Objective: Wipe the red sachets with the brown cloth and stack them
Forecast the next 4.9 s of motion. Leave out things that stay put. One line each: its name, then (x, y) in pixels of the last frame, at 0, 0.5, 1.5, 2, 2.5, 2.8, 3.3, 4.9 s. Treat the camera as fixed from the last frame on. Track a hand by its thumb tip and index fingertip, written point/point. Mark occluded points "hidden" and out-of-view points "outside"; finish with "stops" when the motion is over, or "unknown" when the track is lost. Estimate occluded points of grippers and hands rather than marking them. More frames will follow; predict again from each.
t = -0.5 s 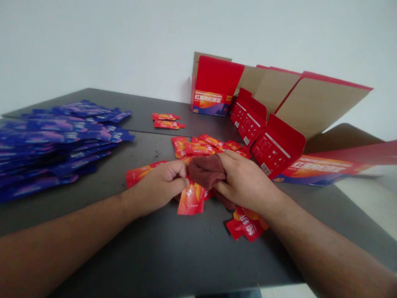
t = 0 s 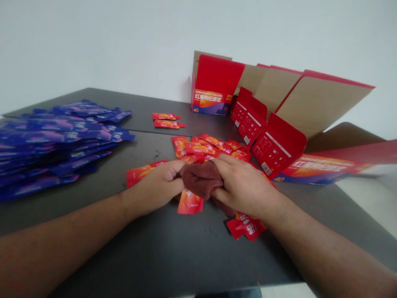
brown cloth: (202, 179) (205, 176) (202, 182) (206, 173) (210, 168) (212, 165) (212, 166) (205, 176)
red sachet: (191, 198) (191, 197) (190, 200) (192, 193) (193, 180) (191, 191) (191, 193) (191, 202)
left hand: (193, 180)/(194, 184) (191, 180)/(192, 183) (192, 181)/(195, 184) (189, 179)/(186, 184) (183, 176)/(180, 180) (184, 183)/(178, 187) (185, 186)/(179, 188) (185, 187)/(182, 189)

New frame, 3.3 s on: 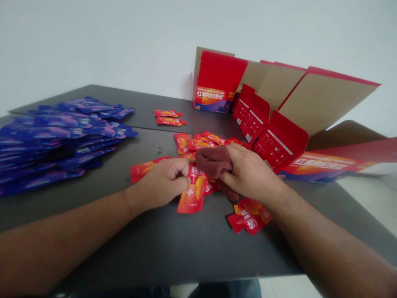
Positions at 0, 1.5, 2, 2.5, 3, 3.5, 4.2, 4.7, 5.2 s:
brown cloth: (214, 163) (208, 172) (211, 168) (226, 151) (202, 176) (198, 187) (202, 177) (203, 179) (208, 172)
red sachet: (194, 189) (194, 197) (193, 192) (202, 175) (197, 161) (195, 161) (191, 155) (192, 155) (191, 160)
left hand: (188, 182)/(182, 184) (187, 183)/(185, 184) (188, 180)/(185, 183) (193, 174)/(188, 177) (200, 171)/(191, 170) (194, 167)/(185, 168) (192, 164)/(185, 165) (192, 162)/(184, 163) (191, 161)/(183, 162)
right hand: (222, 172)/(221, 166) (220, 177)/(217, 171) (219, 176)/(217, 170) (226, 157)/(219, 142) (213, 180)/(211, 174) (209, 187)/(208, 181) (214, 183)/(211, 176) (216, 180)/(212, 174) (215, 179)/(204, 168)

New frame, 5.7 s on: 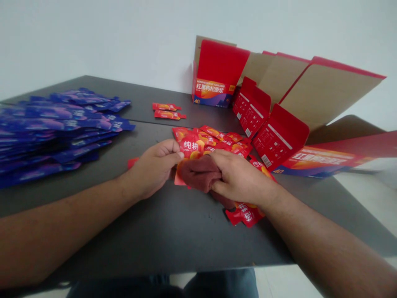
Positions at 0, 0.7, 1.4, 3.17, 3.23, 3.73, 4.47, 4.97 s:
brown cloth: (200, 173) (232, 148) (226, 166) (209, 161) stops
red sachet: (190, 153) (194, 159) (190, 170) (190, 182) stops
left hand: (189, 158)/(180, 159) (190, 154)/(189, 152) (192, 153)/(192, 160) (194, 167)/(191, 171) (193, 167)/(190, 172) (191, 166)/(189, 171) (191, 166)/(189, 170) (190, 166)/(186, 172)
right hand: (212, 177)/(208, 171) (223, 138)/(222, 134) (213, 162)/(211, 157) (214, 170)/(210, 163) stops

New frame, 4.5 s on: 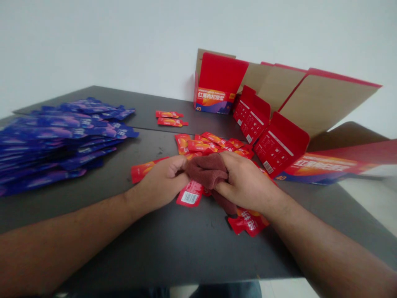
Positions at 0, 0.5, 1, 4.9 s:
brown cloth: (207, 171) (210, 170) (207, 169) (203, 180)

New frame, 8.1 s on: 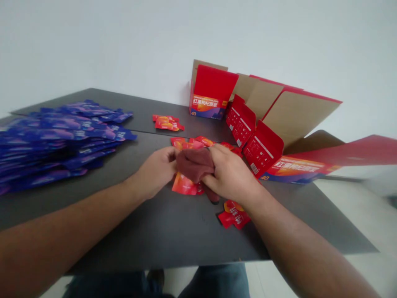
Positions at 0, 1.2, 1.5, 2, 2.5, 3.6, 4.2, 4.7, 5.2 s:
brown cloth: (196, 165) (199, 167) (202, 163) (199, 167) (197, 174) (202, 164) (200, 166) (196, 174) (200, 168)
left hand: (196, 161)/(188, 162) (192, 172)/(185, 172) (190, 170)/(183, 171) (189, 170)/(182, 171) stops
right hand: (204, 171)/(202, 163) (210, 173)/(209, 169) (209, 171)/(210, 168) (210, 174)/(208, 168) (208, 177)/(206, 173) (210, 173)/(208, 168) (210, 174)/(208, 170) stops

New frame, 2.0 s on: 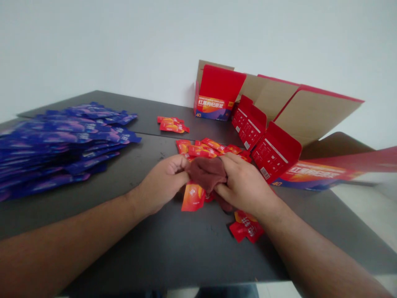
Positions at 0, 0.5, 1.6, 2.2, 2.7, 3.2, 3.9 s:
brown cloth: (207, 173) (206, 180) (210, 169) (209, 172) (204, 180) (208, 174) (205, 181)
right hand: (219, 180)/(218, 175) (218, 184)/(216, 180) (220, 180)/(217, 174) (220, 181)/(218, 176) (218, 185)/(215, 181) (218, 183)/(215, 177) (217, 186)/(214, 182)

